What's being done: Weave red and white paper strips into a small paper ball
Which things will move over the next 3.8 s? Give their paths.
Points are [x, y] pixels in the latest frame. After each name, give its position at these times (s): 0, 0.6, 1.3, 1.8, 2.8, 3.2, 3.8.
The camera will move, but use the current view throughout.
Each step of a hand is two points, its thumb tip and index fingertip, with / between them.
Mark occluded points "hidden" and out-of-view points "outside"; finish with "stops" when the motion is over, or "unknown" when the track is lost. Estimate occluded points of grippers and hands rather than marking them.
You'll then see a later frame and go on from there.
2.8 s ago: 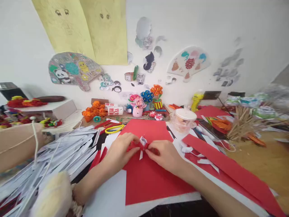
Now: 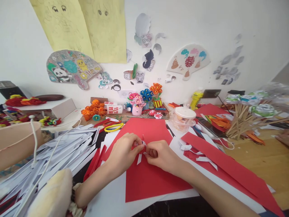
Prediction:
red and white woven paper ball: [144, 145] [141, 145] [141, 143] [142, 142] [141, 140] [144, 138] [145, 137]
left hand: [142, 144]/[140, 148] [140, 141]/[138, 148] [140, 147]/[141, 140] [141, 146]/[142, 140] [142, 148]/[142, 152] [139, 146]/[143, 148] [141, 146]/[144, 147]
right hand: [149, 157]/[152, 159] [146, 152]/[149, 159] [147, 150]/[147, 157] [147, 152]/[151, 158] [148, 149]/[151, 152] [149, 148]/[147, 150] [148, 147]/[146, 148]

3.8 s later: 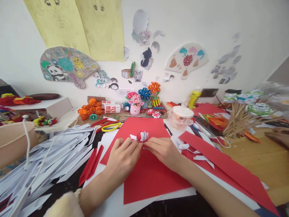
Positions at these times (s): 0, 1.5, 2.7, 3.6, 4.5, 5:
red and white woven paper ball: [143, 137] [141, 143] [139, 141] [141, 143] [138, 146] [138, 143]
left hand: [138, 146]/[141, 147] [142, 157]/[143, 158] [137, 144]/[138, 151] [139, 141]/[140, 147] [136, 149]/[140, 144] [142, 152]/[139, 156]
right hand: [146, 147]/[144, 148] [151, 151]/[148, 157] [146, 151]/[151, 159] [146, 152]/[145, 158] [147, 149]/[150, 158] [148, 154]/[148, 156]

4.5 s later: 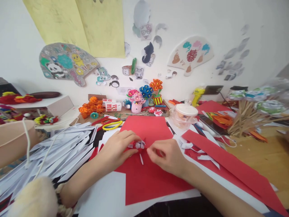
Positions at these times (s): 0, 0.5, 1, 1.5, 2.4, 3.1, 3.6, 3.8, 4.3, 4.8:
red and white woven paper ball: [140, 145] [140, 142] [145, 140] [145, 140] [142, 141] [144, 144] [145, 143] [145, 149] [144, 149] [143, 148]
left hand: [138, 148]/[142, 143] [144, 152]/[140, 156] [141, 148]/[143, 150] [142, 151]/[144, 150] [146, 156]/[148, 152] [146, 156]/[147, 156] [144, 149]/[144, 156] [142, 146]/[140, 149] [142, 155]/[144, 145] [143, 153]/[143, 145]
right hand: [149, 149]/[152, 157] [150, 153]/[150, 155] [147, 153]/[148, 153] [147, 152]/[149, 152] [149, 152]/[147, 152] [156, 152]/[150, 157] [149, 153]/[149, 155] [150, 155]/[148, 160] [147, 152]/[148, 147] [145, 150]/[147, 147]

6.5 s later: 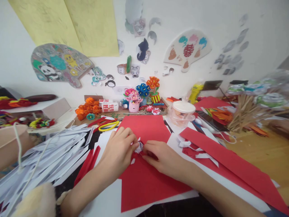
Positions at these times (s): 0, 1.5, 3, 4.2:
left hand: [135, 142]/[135, 149] [133, 136]/[134, 139] [140, 144]/[139, 149] [140, 147]/[140, 153]
right hand: [144, 157]/[147, 161] [151, 144]/[146, 149] [154, 162]/[153, 164] [152, 165]/[153, 169]

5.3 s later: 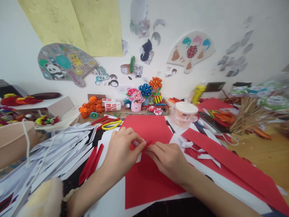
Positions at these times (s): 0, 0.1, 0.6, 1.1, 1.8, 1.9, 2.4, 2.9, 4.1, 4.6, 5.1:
red and white woven paper ball: [142, 144] [143, 144] [142, 148] [141, 144] [138, 141] [138, 141] [137, 143] [137, 143] [138, 144] [138, 142] [138, 140]
left hand: [144, 142]/[142, 147] [143, 141]/[141, 147] [141, 141]/[141, 147] [139, 145]/[133, 145] [135, 145]/[138, 134] [137, 146]/[143, 132] [138, 155]/[144, 133] [140, 149]/[146, 133] [139, 151]/[138, 142] [140, 155]/[137, 153] [139, 154]/[141, 153]
right hand: [149, 150]/[153, 157] [151, 151]/[153, 161] [150, 161]/[151, 170] [146, 154]/[150, 161] [149, 153]/[150, 153] [150, 153]/[150, 154] [150, 153]/[149, 156] [151, 154]/[149, 156] [147, 156]/[149, 157] [146, 158]/[146, 159] [143, 155]/[143, 151]

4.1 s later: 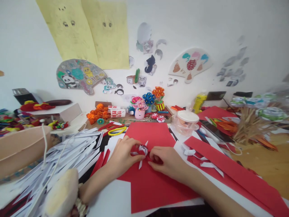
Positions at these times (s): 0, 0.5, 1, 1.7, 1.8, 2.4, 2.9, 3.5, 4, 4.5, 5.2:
red and white woven paper ball: [143, 150] [143, 147] [143, 146] [141, 148] [140, 146] [138, 143] [138, 141] [140, 142] [139, 141] [143, 136] [143, 135]
left hand: [144, 157]/[143, 148] [146, 161]/[142, 158] [145, 159]/[146, 158] [143, 160]/[141, 164] [143, 159]/[141, 164] [140, 154]/[137, 162] [140, 152]/[138, 158] [142, 155]/[142, 156] [142, 152]/[142, 153] [143, 144]/[140, 146] [143, 144]/[143, 146]
right hand: [151, 162]/[153, 163] [151, 164]/[150, 165] [148, 161]/[148, 156] [147, 157]/[150, 161] [147, 157]/[150, 161] [144, 153]/[149, 158] [145, 151]/[149, 156] [146, 153]/[150, 160] [146, 150]/[149, 156] [150, 141]/[150, 146] [147, 141]/[143, 144]

